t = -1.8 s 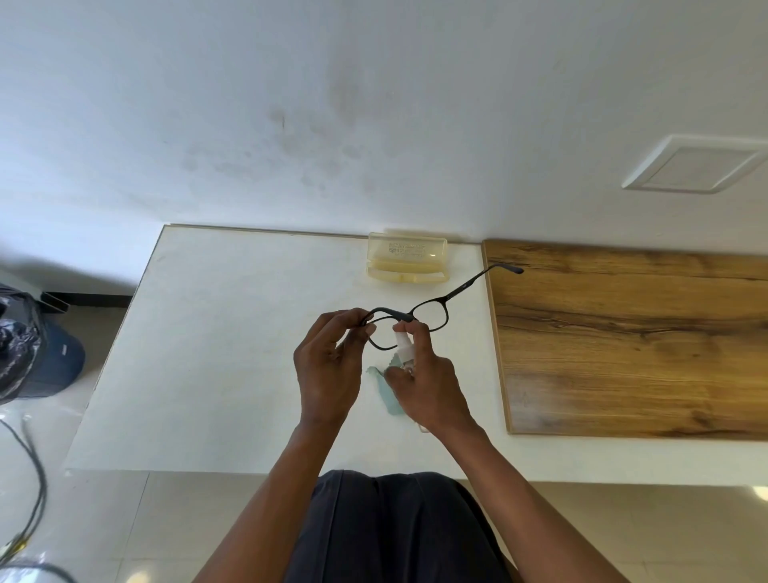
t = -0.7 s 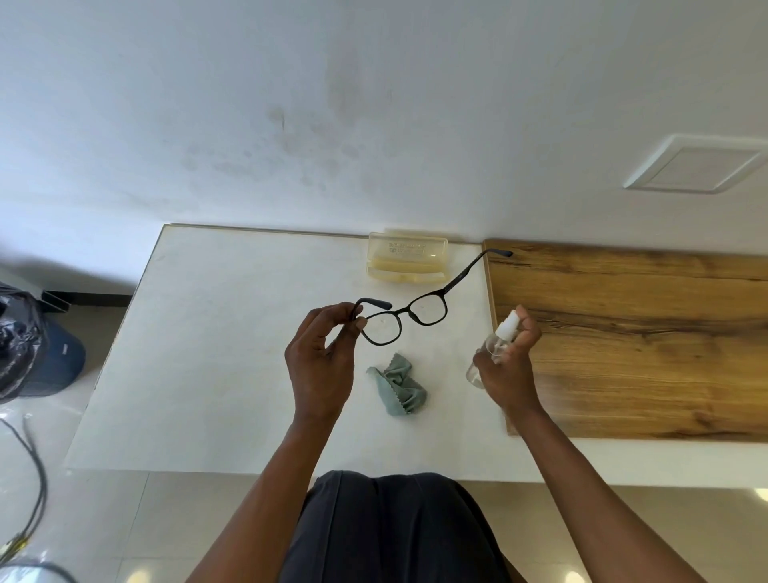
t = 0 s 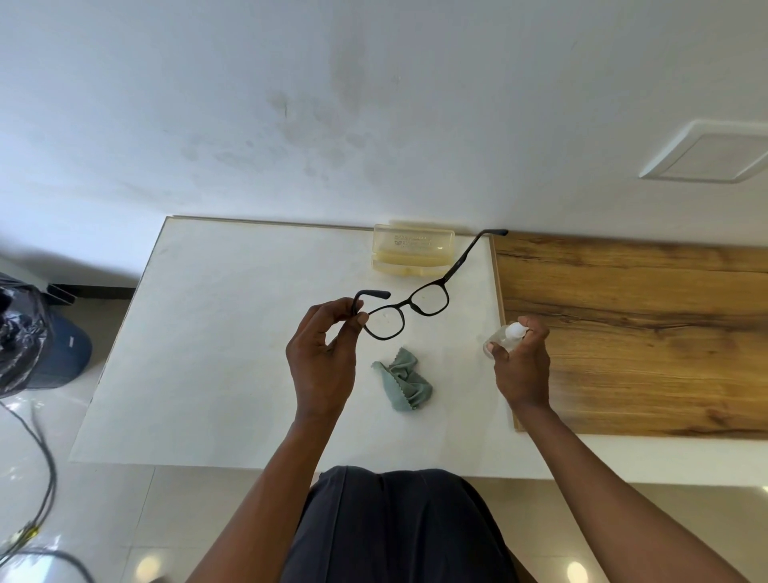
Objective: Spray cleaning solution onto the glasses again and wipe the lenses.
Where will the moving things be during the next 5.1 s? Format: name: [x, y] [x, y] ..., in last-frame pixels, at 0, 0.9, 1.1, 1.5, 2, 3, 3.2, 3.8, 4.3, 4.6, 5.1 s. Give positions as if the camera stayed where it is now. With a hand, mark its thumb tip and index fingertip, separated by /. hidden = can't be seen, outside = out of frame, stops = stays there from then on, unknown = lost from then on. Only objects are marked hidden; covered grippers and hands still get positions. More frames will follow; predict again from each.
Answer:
black-framed eyeglasses: [406, 303] [400, 307] [399, 309] [392, 310] [400, 315] [422, 318] [420, 321] [428, 313] stops
green cleaning cloth: [404, 381] [404, 381] [404, 381] [390, 381] [409, 371] [411, 347] [389, 374] [411, 336] [399, 373] [419, 324] [395, 353]
left hand: [362, 315]/[359, 302] [355, 319]/[353, 305] [354, 321]/[352, 308] [348, 322]/[345, 310] [354, 323]/[351, 310] [366, 326]/[371, 313] [358, 328]/[362, 315] [362, 318]/[366, 306] [367, 320]/[372, 308] stops
right hand: [493, 346]/[522, 323] [430, 358]/[437, 351] [416, 361]/[425, 363] [411, 364]/[410, 363] [427, 347]/[429, 349] [391, 351]/[386, 320] [391, 344]/[394, 330] [387, 344]/[384, 321] [400, 333]/[421, 325] [395, 340]/[398, 309] [399, 339]/[411, 328]

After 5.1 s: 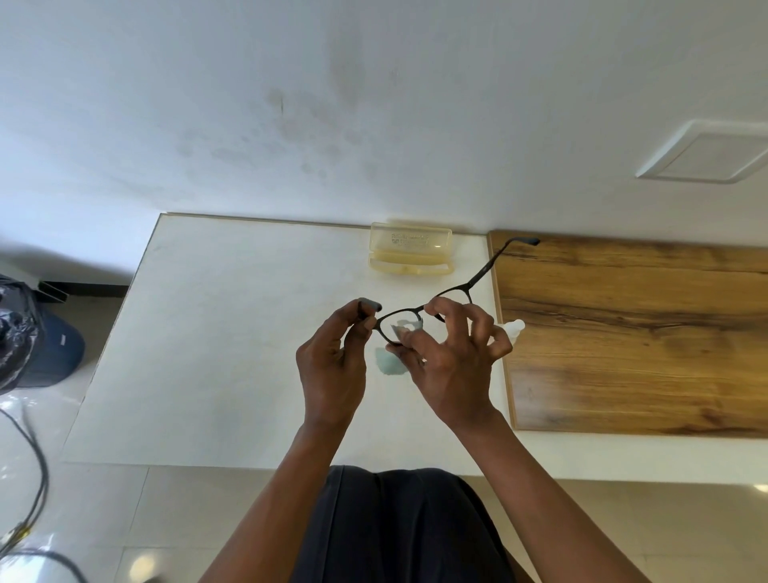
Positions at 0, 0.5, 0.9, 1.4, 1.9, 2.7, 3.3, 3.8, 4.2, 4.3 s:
green cleaning cloth: [395, 352] [406, 328] [400, 353] [416, 326] [393, 360] [411, 329] [412, 326] [394, 357] [411, 372] [425, 365]
left hand: [365, 320]/[373, 307] [363, 320]/[371, 306] [361, 324]/[366, 308] [366, 317]/[374, 303] [366, 324]/[368, 307] [367, 320]/[373, 305] [367, 318]/[373, 301] [359, 319]/[364, 304] [360, 321]/[360, 303] [358, 321]/[357, 304]
right hand: [397, 338]/[409, 326] [386, 348]/[385, 321] [389, 349]/[394, 337] [390, 345]/[398, 313] [400, 345]/[412, 330] [391, 344]/[389, 326] [390, 344]/[395, 310] [392, 346]/[392, 326] [412, 333]/[413, 325] [432, 323]/[433, 314]

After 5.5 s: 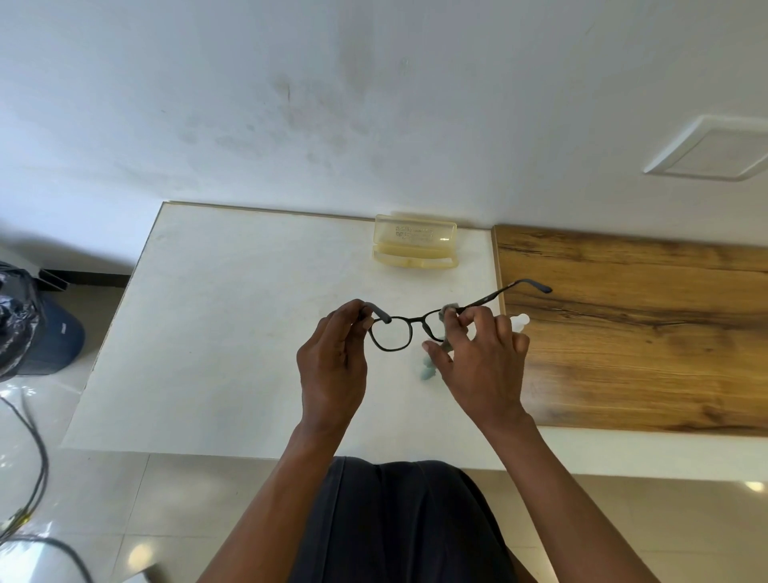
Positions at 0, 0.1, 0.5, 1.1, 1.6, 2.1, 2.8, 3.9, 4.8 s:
green cleaning cloth: [432, 359] [431, 359] [431, 355] [441, 327] [426, 355] [436, 349] [433, 352] [441, 339] [439, 323]
right hand: [433, 346]/[457, 318] [438, 343]/[459, 313] [439, 333]/[441, 323] [432, 336]/[436, 308] [438, 337]/[450, 331] [442, 341]/[448, 316] [438, 346]/[455, 330] [430, 336]/[438, 309] [431, 338]/[429, 307]

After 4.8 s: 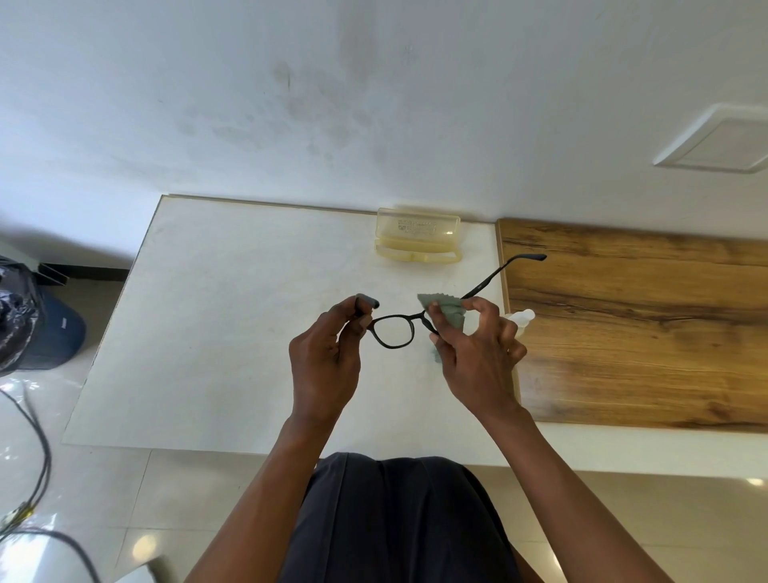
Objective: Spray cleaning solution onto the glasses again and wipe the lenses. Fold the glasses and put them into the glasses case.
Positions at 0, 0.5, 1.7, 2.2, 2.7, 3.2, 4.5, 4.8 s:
black-framed eyeglasses: [416, 316] [412, 319] [395, 310] [402, 314] [407, 322] [409, 323] [399, 326] [404, 327]
green cleaning cloth: [444, 319] [438, 337] [420, 355] [418, 365] stops
left hand: [358, 316]/[368, 300] [351, 316]/[356, 301] [335, 304]/[340, 289] [339, 308]/[342, 291] [346, 310]/[347, 289] [360, 329]/[382, 299] [347, 322]/[349, 321] [350, 320]/[351, 320]
right hand: [436, 334]/[433, 302] [452, 335]/[445, 318] [397, 381]/[397, 352] [470, 318]/[457, 326] [466, 305]/[465, 289] [464, 309]/[460, 293] [455, 314]/[448, 295] [455, 327]/[431, 309]

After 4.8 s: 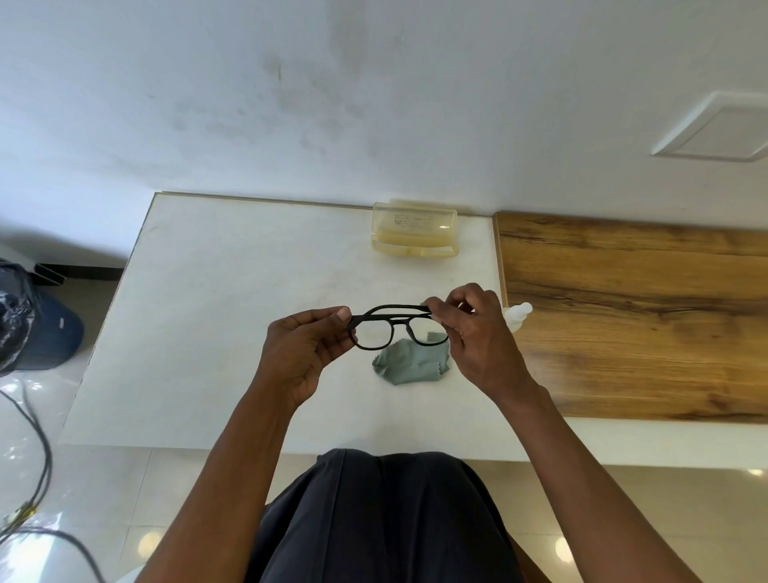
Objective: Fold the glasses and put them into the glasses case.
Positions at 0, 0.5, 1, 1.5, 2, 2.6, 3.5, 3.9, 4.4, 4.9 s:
black-framed eyeglasses: [400, 322] [400, 323] [405, 316] [396, 324] [404, 302] [402, 315] [408, 269] [421, 228] [418, 234] [416, 245]
left hand: [345, 316]/[347, 316] [348, 318]/[349, 318] [371, 313]/[367, 316] [378, 302]/[377, 307] [356, 317]/[364, 317] [351, 326]/[355, 319] [366, 267]/[363, 256] [382, 224]/[376, 214] [381, 231]/[377, 220] [380, 241]/[379, 234]
right hand: [451, 322]/[427, 304] [455, 327]/[423, 300] [369, 354]/[380, 296] [382, 337]/[389, 299] [430, 310]/[432, 282] [442, 327]/[439, 303] [446, 272]/[449, 259] [457, 234]/[458, 226] [451, 246]/[458, 228] [452, 253]/[456, 235]

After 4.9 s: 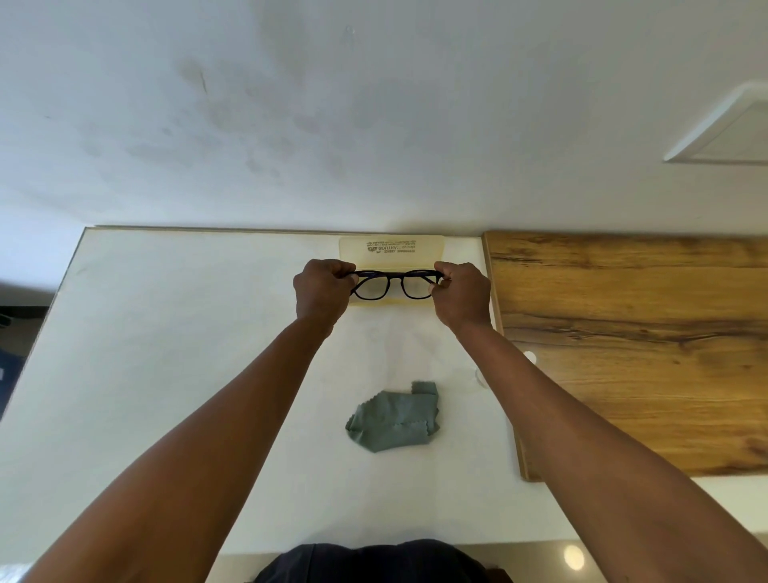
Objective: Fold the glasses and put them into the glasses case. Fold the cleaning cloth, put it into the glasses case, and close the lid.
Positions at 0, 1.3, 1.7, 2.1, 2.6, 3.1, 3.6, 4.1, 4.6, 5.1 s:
green cleaning cloth: [395, 418] [395, 418] [395, 418] [395, 418] [390, 423] [390, 425] [374, 403] [381, 398] [381, 340] [375, 343]
left hand: [352, 275]/[351, 266] [349, 284]/[343, 271] [343, 280]/[345, 270] [348, 313]/[348, 313] [372, 438]/[370, 417] [381, 423]/[376, 417] [374, 376]/[369, 383] [357, 384]/[354, 370] [329, 322]/[332, 320] [328, 362]/[334, 359]
right hand: [438, 284]/[441, 261] [425, 287]/[429, 274] [432, 285]/[433, 269] [423, 313]/[420, 301] [405, 435]/[411, 415] [390, 425]/[388, 411] [387, 411]/[377, 390] [411, 373]/[415, 372] [425, 310]/[415, 297] [426, 356]/[415, 348]

